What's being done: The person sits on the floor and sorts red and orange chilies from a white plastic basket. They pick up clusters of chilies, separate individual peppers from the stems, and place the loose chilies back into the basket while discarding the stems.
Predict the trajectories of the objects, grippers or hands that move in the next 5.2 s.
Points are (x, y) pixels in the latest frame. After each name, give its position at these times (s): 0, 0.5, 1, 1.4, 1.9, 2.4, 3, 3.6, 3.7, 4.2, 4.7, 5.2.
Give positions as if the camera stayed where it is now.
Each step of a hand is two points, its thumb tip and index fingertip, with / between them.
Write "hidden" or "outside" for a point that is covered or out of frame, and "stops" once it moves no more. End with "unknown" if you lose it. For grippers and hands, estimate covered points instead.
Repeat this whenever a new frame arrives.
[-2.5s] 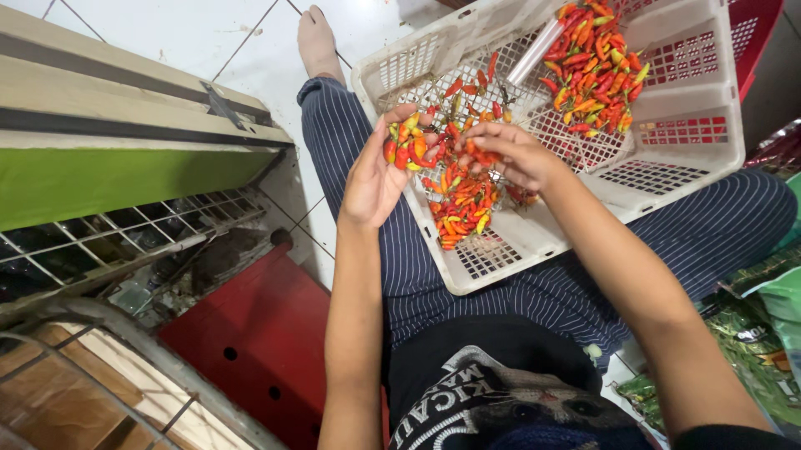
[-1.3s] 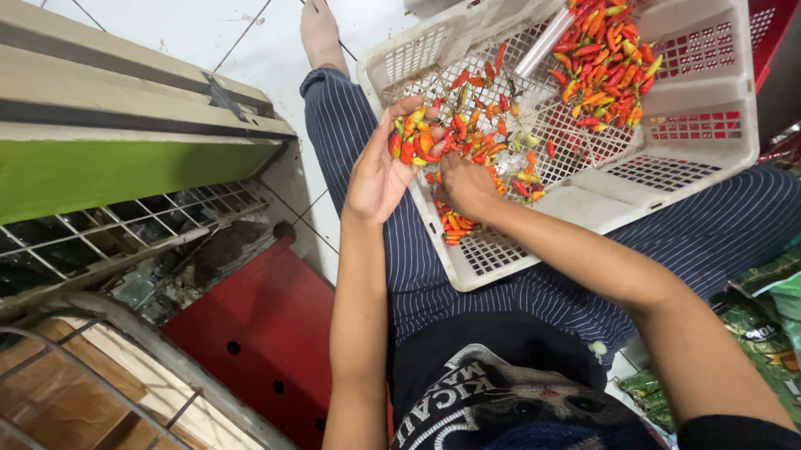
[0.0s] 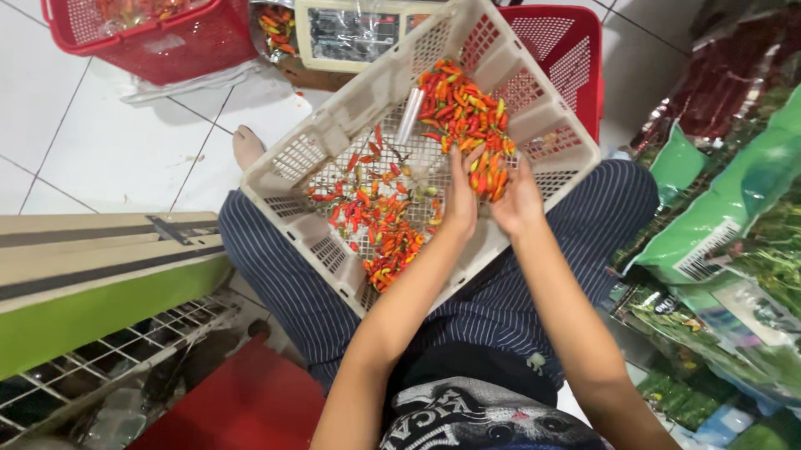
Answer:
small bunch of red chilies: hidden hidden hidden hidden hidden (436, 197) (417, 184) (397, 171) (395, 173) (377, 179) (377, 182) (388, 194)
left hand: (449, 150)/(486, 143) (463, 165)/(474, 167) (332, 214)/(350, 200) (317, 210)/(337, 199) (319, 210)/(331, 201) (321, 210)/(335, 201) (322, 213)/(335, 204) (324, 212)/(336, 203) (324, 212)/(337, 203) (324, 211)/(336, 202) (324, 211)/(336, 202) (304, 213)/(318, 198)
right hand: (525, 156)/(491, 152) (553, 163)/(537, 153) (427, 197)/(421, 189) (415, 219)/(428, 209) (420, 197)/(426, 193) (437, 195)/(440, 184) (422, 186)/(423, 187) (381, 181)/(388, 172) (381, 180)/(386, 173) (383, 177)/(375, 174) (383, 174)/(370, 174) (385, 169)/(386, 173)

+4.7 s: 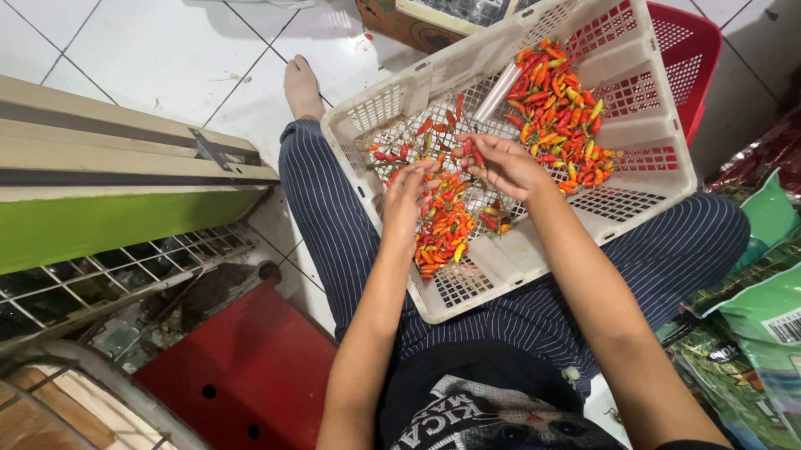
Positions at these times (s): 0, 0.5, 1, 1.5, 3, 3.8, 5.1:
small bunch of red chilies: (472, 151) (481, 167) (490, 183) hidden hidden hidden hidden
left hand: (418, 171)/(431, 164) (400, 168)/(411, 155) (392, 208)/(420, 197) (361, 217)/(389, 203) (405, 179)/(419, 165) (401, 179)/(415, 166) (426, 177)/(416, 178)
right hand: (482, 145)/(465, 141) (478, 140)/(476, 143) (466, 199)/(463, 194) (427, 227)/(427, 216) (425, 208)/(427, 200) (420, 208)/(410, 193) (485, 135)/(462, 146)

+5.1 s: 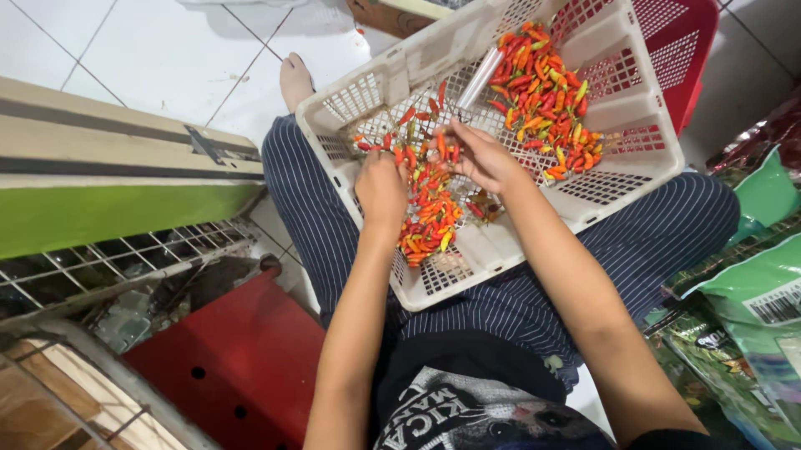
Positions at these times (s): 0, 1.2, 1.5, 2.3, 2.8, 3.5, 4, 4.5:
handful of red and orange chilies: (447, 148) (445, 152) (459, 147) (462, 150) (475, 135) (466, 138) (488, 131) (490, 133)
left hand: (402, 165)/(392, 166) (425, 157)/(425, 148) (410, 155)/(407, 142) (456, 141)/(450, 129) (429, 150)/(419, 147) (432, 112)/(430, 114) (437, 142)/(433, 134) (436, 132)/(437, 124)
right hand: (457, 121)/(437, 134) (456, 124)/(436, 141) (463, 120)/(449, 130) (471, 117)/(453, 132) (489, 108)/(467, 118) (482, 106)/(458, 119) (503, 104)/(484, 112) (494, 110)/(487, 109)

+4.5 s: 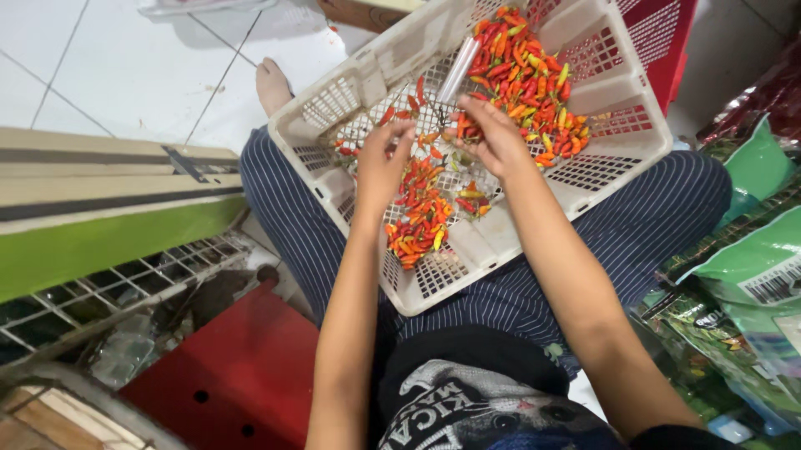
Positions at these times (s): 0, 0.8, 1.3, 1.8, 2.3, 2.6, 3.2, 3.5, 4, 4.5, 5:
handful of red and orange chilies: (468, 126) (567, 118) hidden hidden hidden hidden hidden hidden hidden hidden hidden
left hand: (411, 132)/(412, 123) (392, 162)/(401, 152) (361, 190)/(371, 185) (320, 197)/(358, 194) (335, 205)/(344, 192) (331, 202)/(343, 189) (329, 202)/(343, 187) (329, 204)/(343, 190) (329, 201)/(342, 186) (339, 199)/(355, 182) (339, 173)/(362, 152)
right hand: (470, 103)/(463, 102) (555, 123)/(564, 101) (467, 150)/(462, 128) (420, 215)/(413, 205) (417, 238)/(398, 227) (403, 258)/(381, 234) (397, 268)/(376, 230) (399, 215)/(395, 188) (407, 242)/(385, 231) (415, 252)/(386, 240) (410, 239)/(390, 234)

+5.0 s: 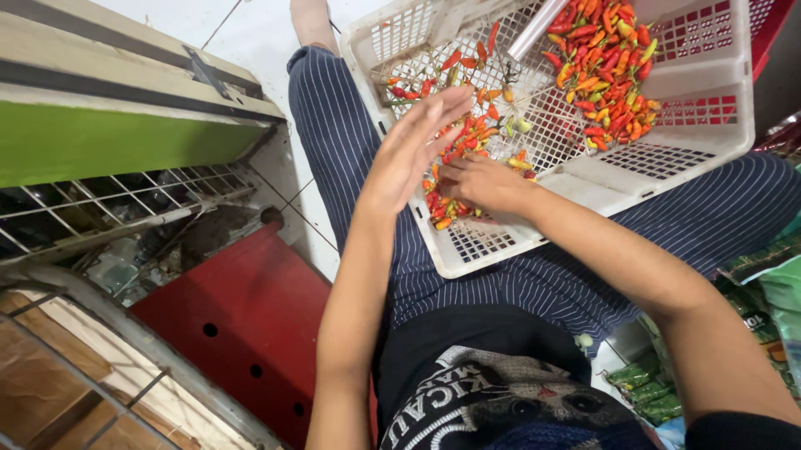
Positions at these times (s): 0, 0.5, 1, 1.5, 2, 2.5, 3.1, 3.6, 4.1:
small bunch of orange chilies: hidden hidden hidden (467, 121) (431, 126) (443, 123) (436, 138) (440, 127) (446, 118)
left hand: (433, 110)/(458, 92) (427, 96)/(451, 76) (419, 93)/(448, 73) (431, 91)/(464, 79) (396, 84)/(449, 94) (430, 96)/(464, 85) (436, 118)/(462, 76) (435, 101)/(459, 74) (434, 96)/(463, 74)
right hand: (463, 202)/(442, 194) (462, 193)/(453, 179) (465, 193)/(454, 182) (465, 133)/(473, 114) (490, 164)/(484, 154) (485, 182)/(484, 166) (478, 190)/(468, 175) (477, 185)/(469, 175) (518, 130)/(522, 108)

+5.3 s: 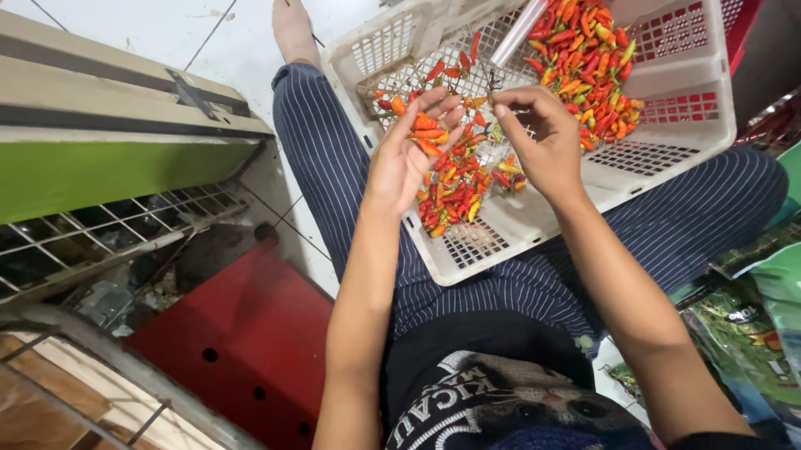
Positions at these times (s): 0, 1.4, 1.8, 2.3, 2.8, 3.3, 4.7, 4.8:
single red chili: hidden hidden hidden hidden (469, 104) (434, 130) (423, 110) (424, 110)
single orange-red chili: hidden hidden hidden hidden hidden hidden (486, 118) (490, 102)
left hand: (409, 105)/(442, 91) (473, 116)/(489, 102) (412, 117)/(422, 76) (407, 99)/(431, 79) (434, 109)/(445, 89) (421, 114)/(445, 101) (410, 101)/(422, 85) (412, 100)/(423, 86)
right hand: (501, 110)/(500, 99) (538, 82)/(547, 54) (464, 164)/(457, 151) (453, 172)/(448, 162) (477, 119)/(478, 108) (463, 127)/(470, 127) (484, 132)/(489, 126) (493, 118)/(498, 113)

